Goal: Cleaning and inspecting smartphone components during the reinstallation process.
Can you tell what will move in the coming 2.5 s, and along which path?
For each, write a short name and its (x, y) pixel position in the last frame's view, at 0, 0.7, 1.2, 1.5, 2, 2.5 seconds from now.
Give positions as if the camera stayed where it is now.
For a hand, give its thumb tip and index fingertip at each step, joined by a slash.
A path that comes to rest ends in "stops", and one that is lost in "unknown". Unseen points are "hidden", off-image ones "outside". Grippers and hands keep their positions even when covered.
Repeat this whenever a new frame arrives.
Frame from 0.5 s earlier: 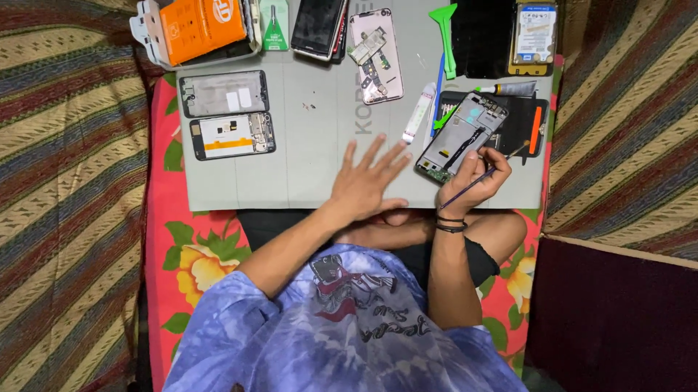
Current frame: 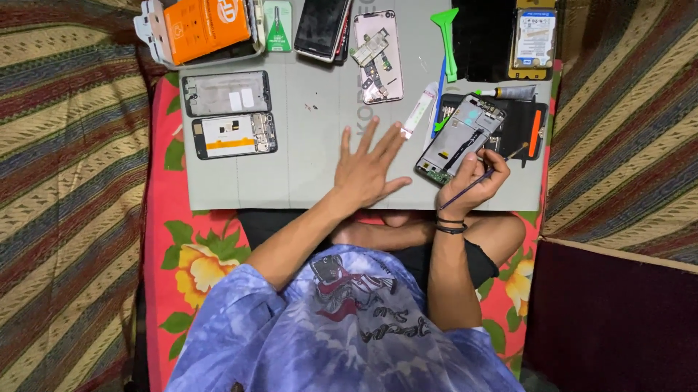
left hand: (414, 181)/(403, 133) (356, 188)/(341, 136) (353, 182)/(338, 132) (360, 242)/(370, 201) (387, 223)/(398, 177) (390, 175)/(377, 130)

